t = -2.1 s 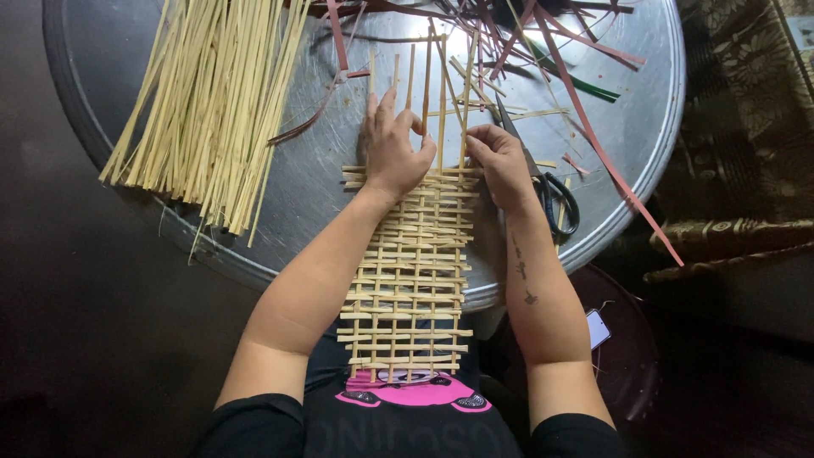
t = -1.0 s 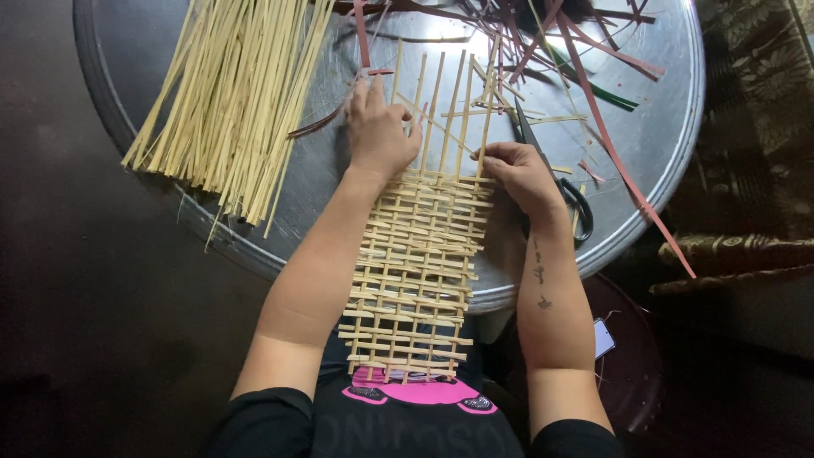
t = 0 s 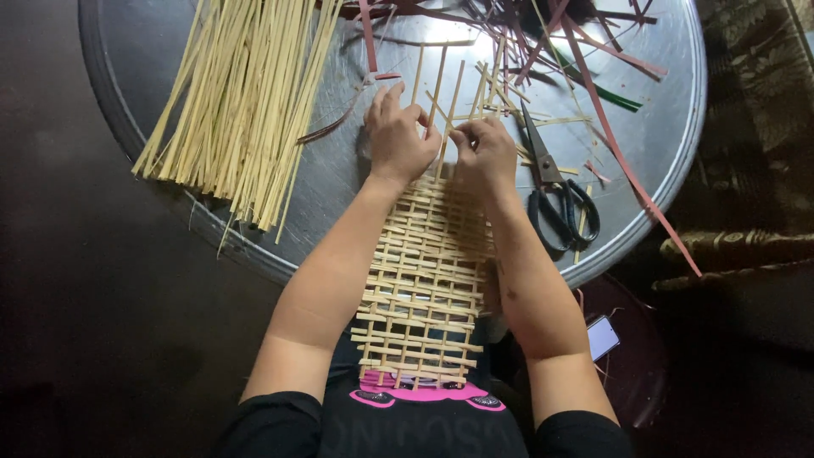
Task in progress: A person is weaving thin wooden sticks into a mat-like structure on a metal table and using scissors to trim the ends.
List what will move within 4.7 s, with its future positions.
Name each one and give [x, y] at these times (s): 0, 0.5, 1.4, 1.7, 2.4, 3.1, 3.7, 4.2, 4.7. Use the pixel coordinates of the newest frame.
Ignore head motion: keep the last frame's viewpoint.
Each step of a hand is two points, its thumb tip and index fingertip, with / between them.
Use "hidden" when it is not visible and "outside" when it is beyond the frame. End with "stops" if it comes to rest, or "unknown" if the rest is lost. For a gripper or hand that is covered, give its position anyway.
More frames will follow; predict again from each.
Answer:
short thin wooden stick: [448, 121] [452, 133] [439, 134] [438, 135] [433, 143] [435, 147] [446, 153] [455, 156] [456, 158]
left hand: [429, 126]/[422, 128] [436, 130]/[429, 124] [410, 97]/[413, 84] [409, 100]/[414, 94] [403, 117]/[417, 111] [412, 114]/[414, 107] [430, 146]/[432, 105] [442, 184]/[439, 149] [447, 192]/[445, 148]
right hand: [453, 131]/[457, 137] [458, 131]/[459, 133] [448, 144]/[447, 143] [446, 143]/[445, 145] [443, 147]/[443, 148] [447, 152]/[451, 134] [440, 184]/[455, 161] [448, 186]/[474, 154] [465, 190]/[470, 164]

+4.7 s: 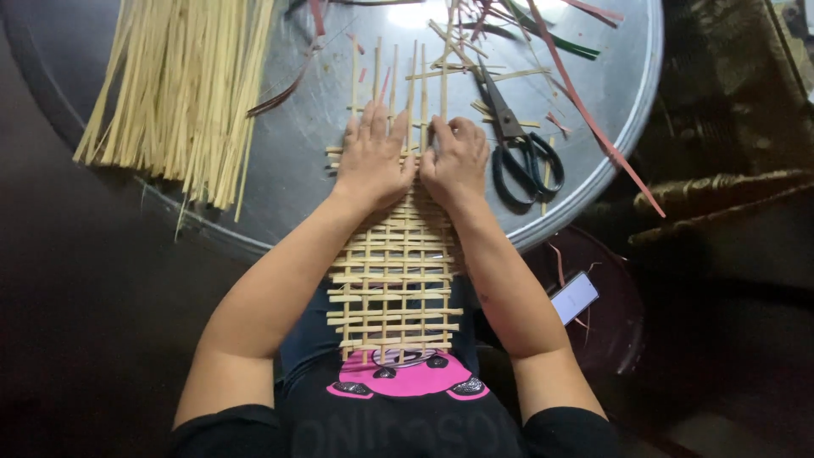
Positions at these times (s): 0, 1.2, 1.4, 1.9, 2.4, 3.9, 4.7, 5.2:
left hand: [411, 161]/[404, 115] [400, 163]/[395, 131] [408, 165]/[401, 126] [417, 167]/[404, 162] [416, 162]/[401, 144] [423, 165]/[403, 137] [422, 167]/[391, 130] [423, 168]/[394, 131]
right hand: [430, 157]/[433, 130] [452, 152]/[451, 129] [461, 152]/[457, 137] [455, 139]/[454, 135] [456, 135]/[456, 133] [455, 131]/[451, 127] [449, 131]/[450, 133] [457, 132]/[457, 132]

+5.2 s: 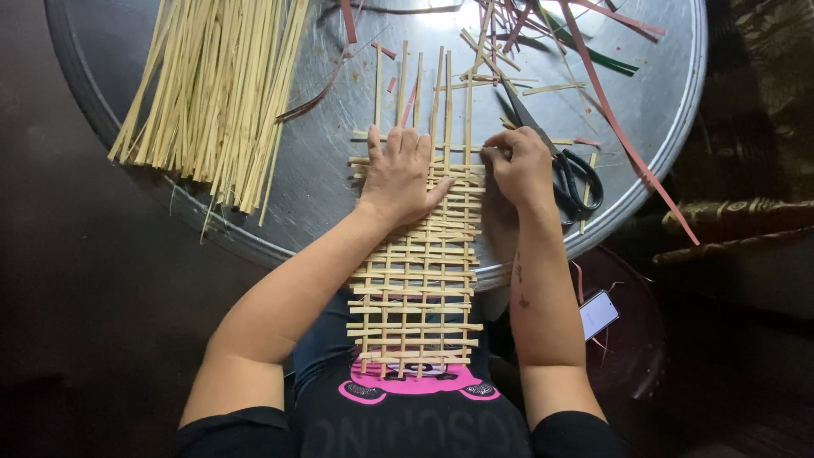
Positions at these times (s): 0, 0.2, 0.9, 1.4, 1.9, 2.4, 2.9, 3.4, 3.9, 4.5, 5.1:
short thin wooden stick: [436, 145] [436, 145] [436, 146] [437, 146] [434, 147] [434, 147] [429, 147] [432, 151] [404, 149] stops
left hand: [452, 182]/[425, 144] [452, 184]/[425, 145] [453, 186]/[426, 139] [451, 182]/[427, 138] [449, 179]/[423, 136] [445, 180]/[418, 152] [419, 176]/[415, 141] [425, 171]/[417, 162] [349, 147]/[353, 123] [357, 152]/[365, 140] [365, 157]/[368, 135]
right hand: [488, 147]/[488, 147] [483, 145]/[483, 148] [479, 146]/[477, 141] [482, 143]/[481, 148] [484, 141]/[481, 150] [459, 159]/[463, 141] [439, 169]/[442, 143] [443, 176]/[441, 150] [444, 172]/[446, 150] [440, 172]/[441, 151] [430, 169]/[446, 144]

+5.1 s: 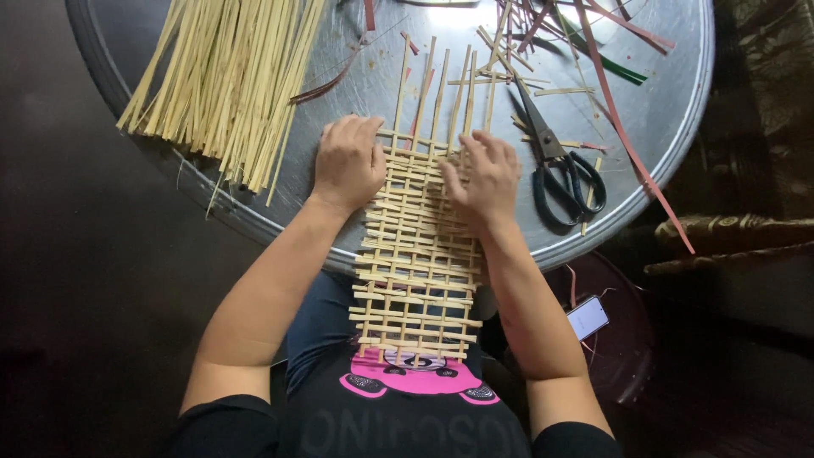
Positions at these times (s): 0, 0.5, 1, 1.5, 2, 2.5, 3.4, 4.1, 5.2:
short thin wooden stick: [421, 140] [429, 144] [437, 142] [431, 146] [438, 149] [437, 151] [440, 172] stops
left hand: [378, 146]/[382, 124] [420, 163]/[412, 131] [428, 168]/[428, 142] [433, 167]/[420, 148] [432, 170]/[417, 158] [431, 169]/[417, 161] [306, 107]/[298, 120] [261, 110]/[258, 127] [440, 94]/[443, 86]
right hand: [442, 162]/[459, 137] [435, 168]/[455, 144] [439, 170]/[457, 150] [440, 170]/[458, 154] [439, 170]/[459, 157] [440, 172]/[459, 161] [442, 166]/[462, 158] [450, 164]/[466, 154] [505, 152]/[506, 150]

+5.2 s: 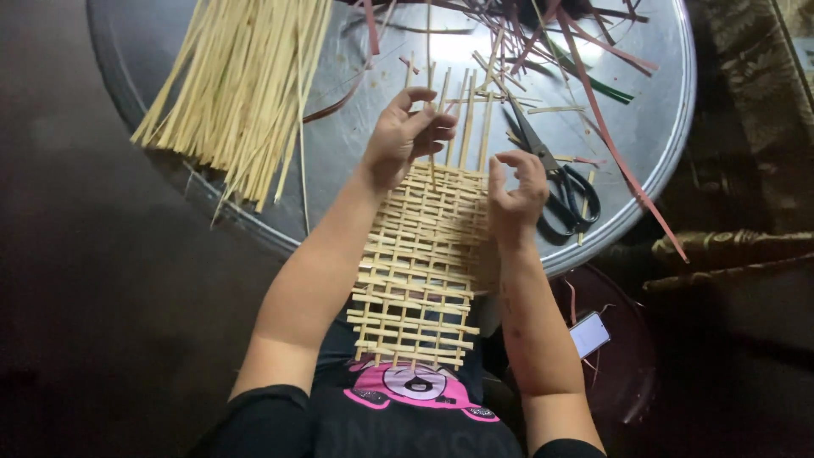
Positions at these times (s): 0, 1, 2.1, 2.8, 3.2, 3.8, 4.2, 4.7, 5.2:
black-handled scissors: [549, 167] [542, 163] [512, 262] [509, 257] [501, 252] [494, 251] [491, 247] [488, 242] [542, 223]
long thin wooden stick: [430, 64] [467, 62] [546, 92] [569, 119] [573, 123] [562, 143] [560, 153] [557, 166] [555, 178]
short wooden stick piece: hidden hidden hidden hidden hidden hidden [393, 202] [393, 201] [421, 134]
left hand: [433, 107]/[437, 100] [431, 112]/[440, 98] [439, 166]/[457, 152] [440, 179]/[460, 168] [440, 185]/[462, 175] [445, 187]/[461, 179] [450, 186]/[461, 189] [448, 190]/[461, 188] [432, 110]/[442, 106]
right hand: [496, 162]/[497, 160] [556, 208]/[570, 176] [494, 307]/[494, 275] [504, 305]/[498, 271] [499, 299]/[493, 273] [480, 287]/[483, 279] [475, 286]/[483, 276] [471, 270]/[483, 273] [501, 245]/[507, 253]

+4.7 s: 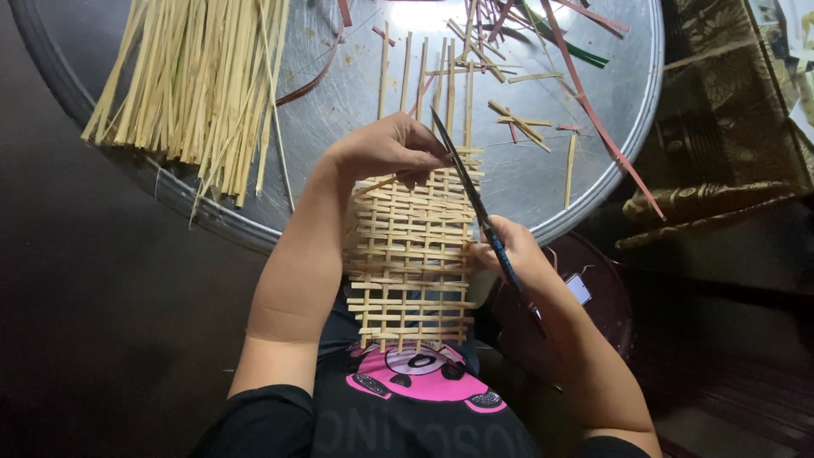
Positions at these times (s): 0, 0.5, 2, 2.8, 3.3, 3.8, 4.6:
black-handled scissors: [483, 216] [536, 193] [564, 157] [535, 131] [525, 131] [542, 134] [548, 190]
long thin wooden stick: [550, 133] [548, 146] [486, 78] [478, 55] [473, 55] [494, 60] [546, 117]
short wooden stick piece: [384, 182] [410, 108] [503, 104] [494, 80] [475, 105] [479, 116] [476, 157]
left hand: [441, 166]/[454, 163] [420, 81]/[430, 76] [499, 123]/[505, 116] [492, 108]/[492, 104] [482, 95]/[483, 98] [490, 111]/[489, 109] [462, 175]/[468, 170]
right hand: [469, 246]/[480, 248] [497, 218]/[503, 226] [506, 147]/[518, 151] [486, 139]/[492, 137] [476, 149]/[481, 146] [497, 146]/[503, 143] [562, 225]/[529, 208]

